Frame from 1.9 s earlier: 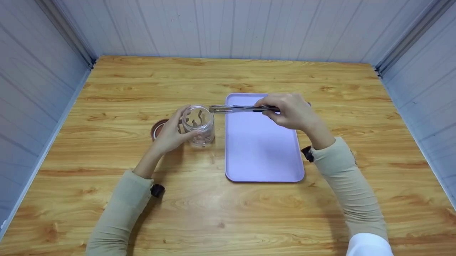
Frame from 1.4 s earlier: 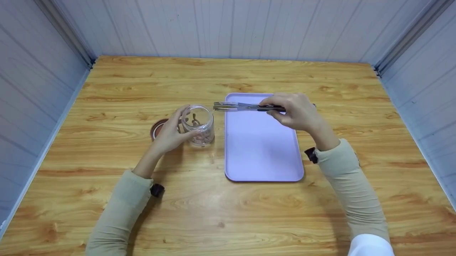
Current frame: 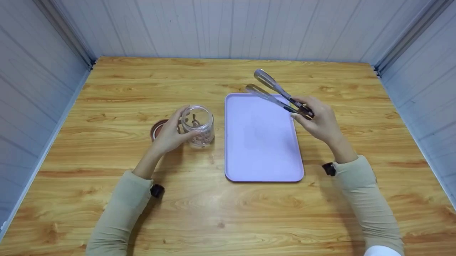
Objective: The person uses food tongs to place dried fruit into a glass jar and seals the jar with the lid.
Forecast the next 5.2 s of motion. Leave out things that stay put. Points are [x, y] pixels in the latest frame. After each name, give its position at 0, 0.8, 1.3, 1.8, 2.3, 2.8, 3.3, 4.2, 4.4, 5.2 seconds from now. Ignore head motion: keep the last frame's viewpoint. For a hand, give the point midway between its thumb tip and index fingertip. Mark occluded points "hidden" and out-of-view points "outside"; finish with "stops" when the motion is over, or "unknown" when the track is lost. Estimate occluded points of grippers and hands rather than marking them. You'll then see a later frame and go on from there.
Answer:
metal food tongs: [286, 101] [312, 102] [331, 106] [344, 116] [343, 126] [339, 131] [335, 136] stops
right hand: [290, 106] [313, 106] [329, 110] [342, 115] [342, 124] [339, 128] [333, 131] [330, 135] [330, 135] [337, 128]

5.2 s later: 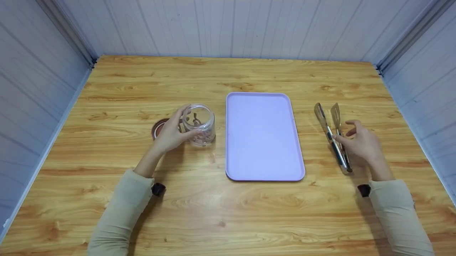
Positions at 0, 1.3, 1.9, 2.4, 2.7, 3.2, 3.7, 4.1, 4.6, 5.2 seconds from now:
left hand: [194, 116] [178, 125] [163, 125] [158, 126] [157, 127] [158, 129] [160, 130] stops
right hand: [338, 127] [302, 121] [277, 119] [259, 118] [249, 118] [235, 120] [223, 121] [215, 121] [208, 122] [203, 122]

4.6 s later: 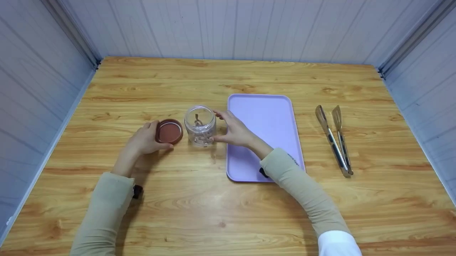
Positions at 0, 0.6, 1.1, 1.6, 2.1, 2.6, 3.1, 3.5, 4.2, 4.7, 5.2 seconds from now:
clear glass jar: [201, 127] [201, 127] [201, 127] [203, 127] [208, 126] [215, 121] [236, 120] [243, 128] [252, 134] [256, 136] [257, 137]
round brown jar lid: [169, 132] [169, 132] [169, 132] [168, 132] [167, 127] [169, 118] [174, 118] [176, 120] [175, 121] [182, 124] [196, 130]
left hand: [163, 133] [164, 130] [164, 131] [164, 132] [164, 127] [165, 116] [169, 115] [170, 117] [169, 119] [176, 119] [192, 123]
right hand: [210, 123] [204, 123] [202, 122] [203, 122] [206, 120] [212, 115] [234, 115] [240, 123] [250, 131] [253, 133] [253, 136]

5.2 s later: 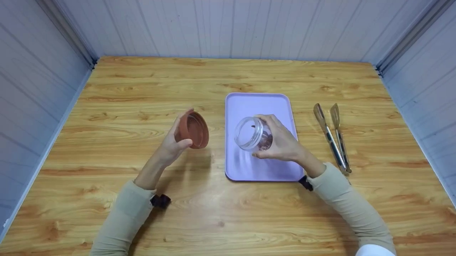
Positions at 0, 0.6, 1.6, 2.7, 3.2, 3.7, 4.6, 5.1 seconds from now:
clear glass jar: [255, 137] [254, 140] [250, 145] stops
round brown jar lid: [194, 130] [213, 138] [228, 143] [234, 144] stops
left hand: [189, 122] [214, 134] [230, 141] [236, 142] [237, 143] [234, 138] [234, 143] [234, 139]
right hand: [251, 135] [249, 138] [243, 144] stops

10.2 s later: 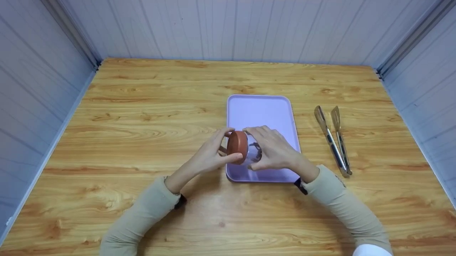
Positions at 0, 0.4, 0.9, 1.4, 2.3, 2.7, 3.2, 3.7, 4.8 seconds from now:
clear glass jar: [252, 149] [251, 150] [251, 149] [251, 150] [249, 149] [248, 149] [241, 149] [222, 145] [193, 132]
round brown jar lid: [237, 147] [237, 147] [237, 148] [237, 148] [236, 144] [235, 145] [229, 142] [215, 134] [189, 120]
left hand: [237, 141] [237, 142] [238, 145] [238, 146] [239, 141] [239, 141] [233, 140] [218, 133] [192, 120]
right hand: [243, 148] [242, 148] [242, 149] [242, 150] [242, 146] [241, 147] [248, 141] [265, 132] [317, 128]

